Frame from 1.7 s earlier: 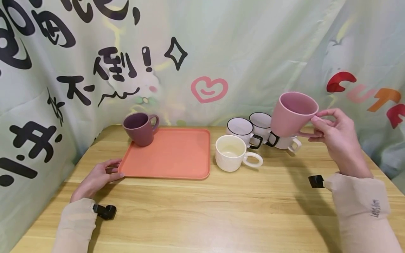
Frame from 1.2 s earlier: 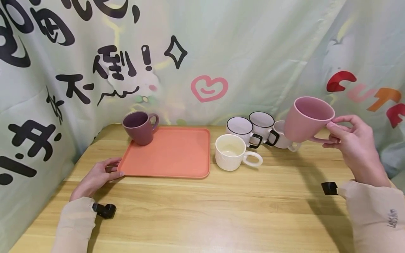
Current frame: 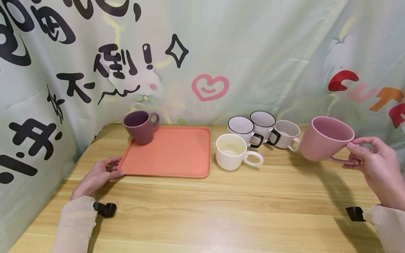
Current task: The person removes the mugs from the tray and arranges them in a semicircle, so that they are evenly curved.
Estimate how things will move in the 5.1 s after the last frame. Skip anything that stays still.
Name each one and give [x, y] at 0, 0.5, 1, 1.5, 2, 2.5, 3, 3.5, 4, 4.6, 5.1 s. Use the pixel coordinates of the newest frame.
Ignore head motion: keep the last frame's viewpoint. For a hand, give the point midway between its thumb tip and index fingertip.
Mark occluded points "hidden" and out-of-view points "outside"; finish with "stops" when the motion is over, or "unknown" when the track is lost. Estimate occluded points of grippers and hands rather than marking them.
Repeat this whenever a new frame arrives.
pink mug: [325, 138] [313, 147] [302, 152] [303, 149] [303, 146] stops
right hand: [355, 143] [341, 152] [326, 155] [327, 153] [328, 150] [328, 148] unknown

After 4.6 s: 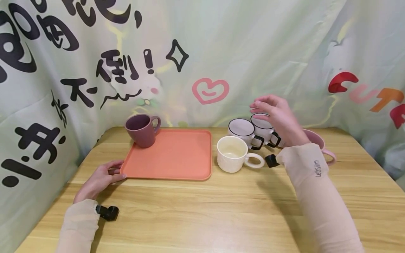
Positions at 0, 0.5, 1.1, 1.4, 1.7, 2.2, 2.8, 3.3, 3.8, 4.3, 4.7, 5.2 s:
dark purple mug: [140, 131] [140, 131] [140, 131] [140, 131] [140, 131] [140, 131] [140, 131] [141, 131] [140, 132] [140, 132] [144, 134] [151, 132]
right hand: [258, 102] [226, 104] [188, 112] [181, 117] [176, 118] [169, 125] [162, 122] [157, 121] [156, 123] [155, 129] [157, 129] [165, 129]

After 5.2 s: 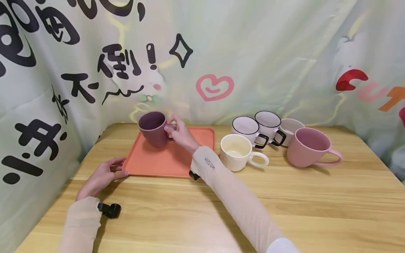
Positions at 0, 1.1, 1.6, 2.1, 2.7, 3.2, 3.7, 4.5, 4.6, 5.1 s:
dark purple mug: [154, 129] [172, 129] [185, 127] [203, 123] [225, 124] [240, 127] [260, 131] [280, 138] [282, 139] [290, 149]
right hand: [168, 126] [189, 127] [205, 124] [224, 121] [247, 123] [265, 128] [286, 135] [307, 143] [309, 145] [318, 157]

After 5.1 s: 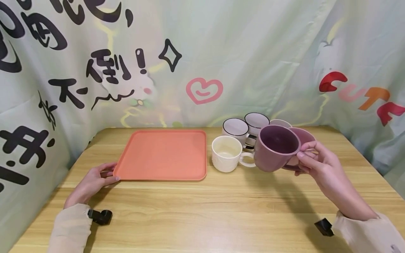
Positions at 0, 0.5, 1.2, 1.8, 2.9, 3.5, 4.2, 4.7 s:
dark purple mug: [276, 148] [287, 162] [297, 173] [311, 172] [305, 171] [306, 169] [313, 167] [312, 167]
right hand: [304, 155] [315, 168] [325, 179] [340, 177] [333, 175] [334, 173] [341, 168] [340, 168]

